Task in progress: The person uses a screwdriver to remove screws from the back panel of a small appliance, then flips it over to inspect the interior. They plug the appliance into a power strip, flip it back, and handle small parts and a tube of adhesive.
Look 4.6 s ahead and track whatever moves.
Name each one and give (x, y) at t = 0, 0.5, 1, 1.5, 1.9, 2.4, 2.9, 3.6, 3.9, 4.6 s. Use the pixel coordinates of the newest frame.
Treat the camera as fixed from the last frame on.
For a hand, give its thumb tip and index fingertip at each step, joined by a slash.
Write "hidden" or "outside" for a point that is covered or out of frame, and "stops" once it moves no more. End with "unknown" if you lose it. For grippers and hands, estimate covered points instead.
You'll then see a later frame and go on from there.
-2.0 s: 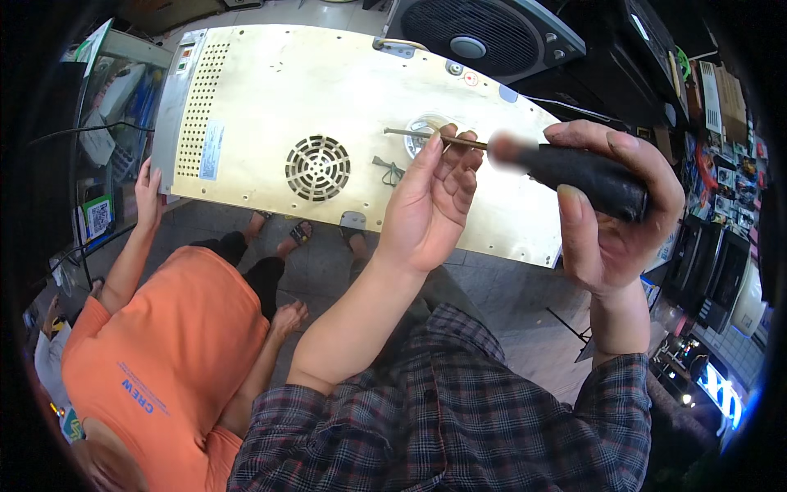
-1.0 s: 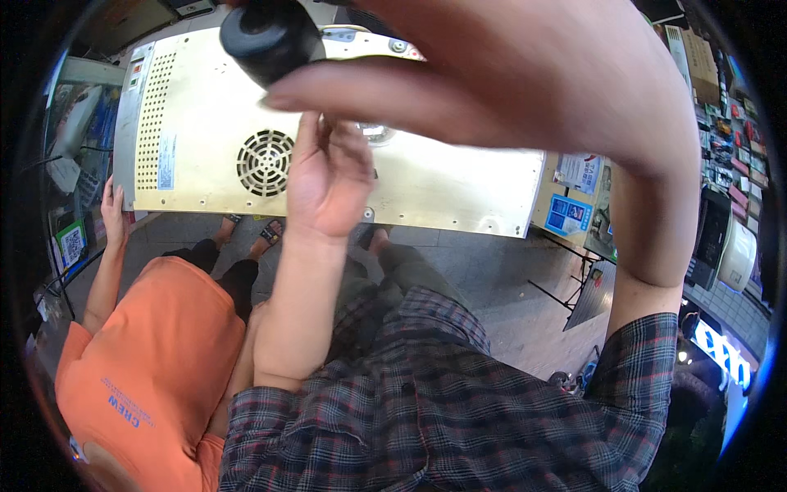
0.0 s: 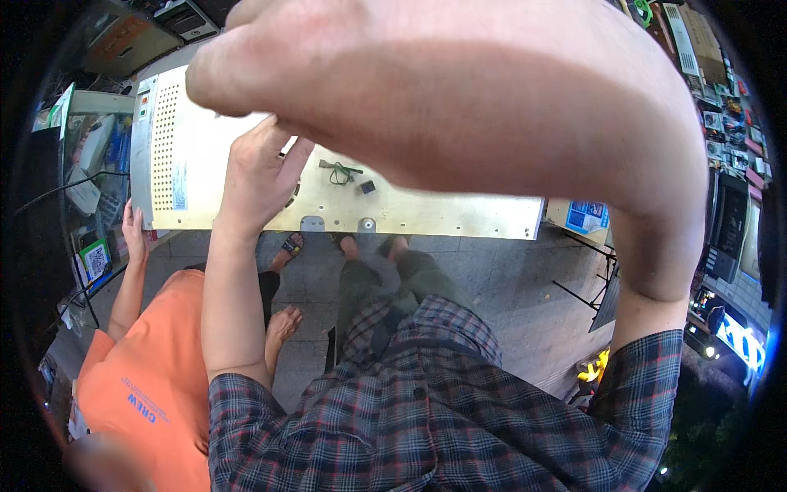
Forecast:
black and orange screwdriver: (271, 87) (274, 83) (298, 72) (298, 86) (297, 84) (361, 82) (464, 94) (473, 115) (469, 116) (518, 128)
left hand: (306, 139)/(307, 122) (304, 135)/(305, 115) (311, 135)/(321, 109) (306, 135)/(308, 119) (315, 130)/(315, 119) (301, 136)/(300, 126) (360, 118)/(377, 92) (310, 150)/(315, 134) (341, 174)/(349, 162) (373, 148)/(366, 122)
right hand: (356, 140)/(318, 89) (327, 124)/(303, 77) (345, 144)/(331, 92) (336, 132)/(332, 86) (328, 136)/(339, 80) (288, 129)/(291, 68) (537, 94)/(570, 40) (492, 121)/(528, 54) (483, 126)/(518, 55) (573, 152)/(607, 62)

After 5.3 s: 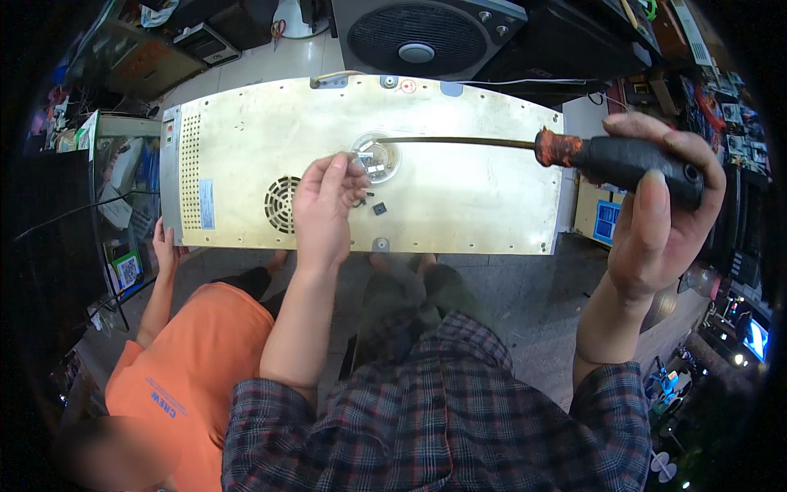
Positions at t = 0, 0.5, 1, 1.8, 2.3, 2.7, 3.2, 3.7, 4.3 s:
black and orange screwdriver: (556, 149) (557, 227) (541, 190) (451, 78) (444, 71) (345, 27) (352, 53) (351, 77) (349, 71)
left hand: (336, 161)/(350, 157) (354, 170)/(367, 162) (362, 138)/(386, 128) (392, 78)/(406, 67) (384, 76)/(400, 65) (360, 49)/(341, 32) (356, 47)/(358, 31) (365, 40)/(362, 29) (358, 41)/(355, 33)
right hand: (652, 196)/(671, 122) (633, 299)/(678, 237) (604, 237)/(640, 203) (488, 94)/(514, 54) (472, 83)/(497, 38) outside outside outside outside

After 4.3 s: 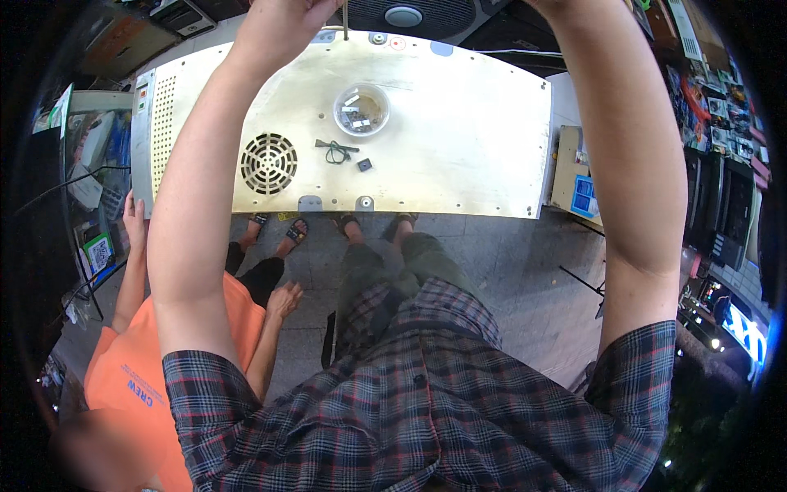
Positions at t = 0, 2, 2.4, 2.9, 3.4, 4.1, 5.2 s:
black and orange screwdriver: (346, 15) (309, 8) (323, 8) (351, 3) (561, 12) hidden (600, 330)
small clear plastic cup of screws: (362, 109) (362, 109) (362, 109) (362, 109) (362, 109) (377, 193) (600, 281)
left hand: outside (367, 276)/(362, 265) (367, 274)/(361, 264) (370, 250)/(362, 232) (373, 144)/(329, 82) (385, 216)/(333, 161) (581, 284)/(607, 263)

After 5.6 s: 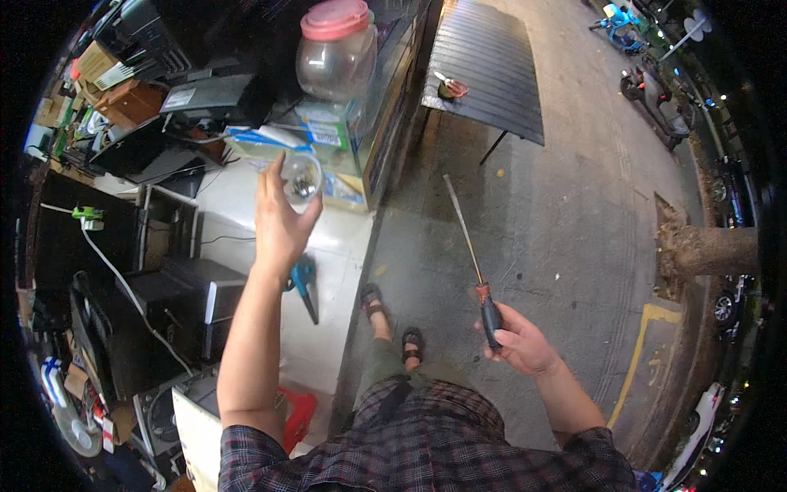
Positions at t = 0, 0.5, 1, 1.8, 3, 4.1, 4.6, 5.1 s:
black and orange screwdriver: (483, 292) (440, 71) hidden hidden hidden hidden hidden hidden
small clear plastic cup of screws: (299, 178) (308, 110) (310, 103) (310, 103) hidden hidden hidden hidden
cream and silver water dispenser: (199, 437) (199, 437) (199, 437) (199, 437) (228, 478) (244, 458) (239, 462) (240, 467)
left hand: (316, 198)/(285, 155) (321, 134)/(291, 99) (385, 342)/(358, 334) (311, 471)/(324, 460) outside/(260, 486) (289, 486)/(286, 473) (278, 487)/(273, 476) (270, 486)/(265, 477)
right hand: (502, 325)/(490, 302) (450, 107)/(455, 90) (418, 56)/(423, 45) (341, 386)/(350, 380) (193, 433)/(184, 422) outside/(226, 488) (190, 469)/(192, 460) (176, 450)/(171, 444)

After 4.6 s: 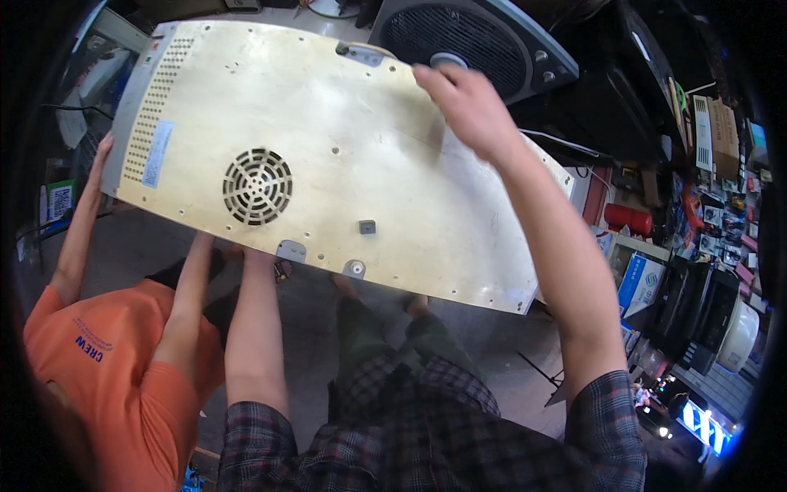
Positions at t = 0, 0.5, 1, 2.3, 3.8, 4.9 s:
cream and silver water dispenser: (332, 154) (328, 160) (357, 163) (399, 195) (396, 221) (453, 258)
cream power cord: (373, 49) (405, 48) (502, 104) (509, 171) (549, 269) (565, 306)
left hand: (247, 202)/(267, 190) (251, 190)/(266, 178) (285, 226)/(317, 215) (307, 197)/(313, 187) (382, 264)/(366, 241) (465, 389)/(508, 344)
right hand: (412, 81)/(420, 92) (431, 46)/(445, 41) (605, 177)/(611, 173) (551, 268)/(532, 276) (480, 254)/(486, 244) (521, 313)/(514, 296)

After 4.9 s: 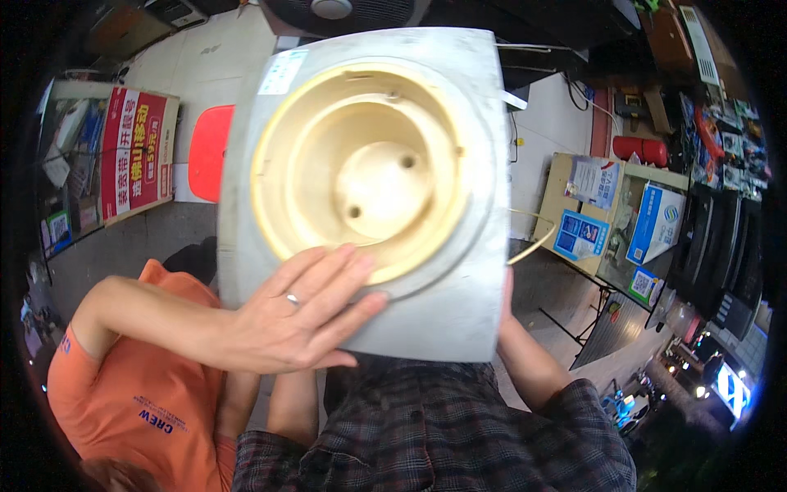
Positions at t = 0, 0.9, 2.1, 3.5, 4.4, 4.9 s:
cream and silver water dispenser: (366, 197) (434, 187) (476, 194) (479, 199) (433, 172) (421, 163)
cream power cord: (539, 241) (614, 157) hidden hidden hidden hidden
left hand: (339, 350)/(373, 290) (322, 237)/(356, 214) (392, 237)/(413, 238) (415, 261)/(426, 251) (380, 252)/(370, 243) (330, 199)/(326, 168)
right hand: (478, 256)/(469, 236) (610, 185)/(596, 187) (636, 161)/(630, 146) (601, 129)/(609, 98) (545, 96)/(537, 55) (550, 102)/(553, 66)

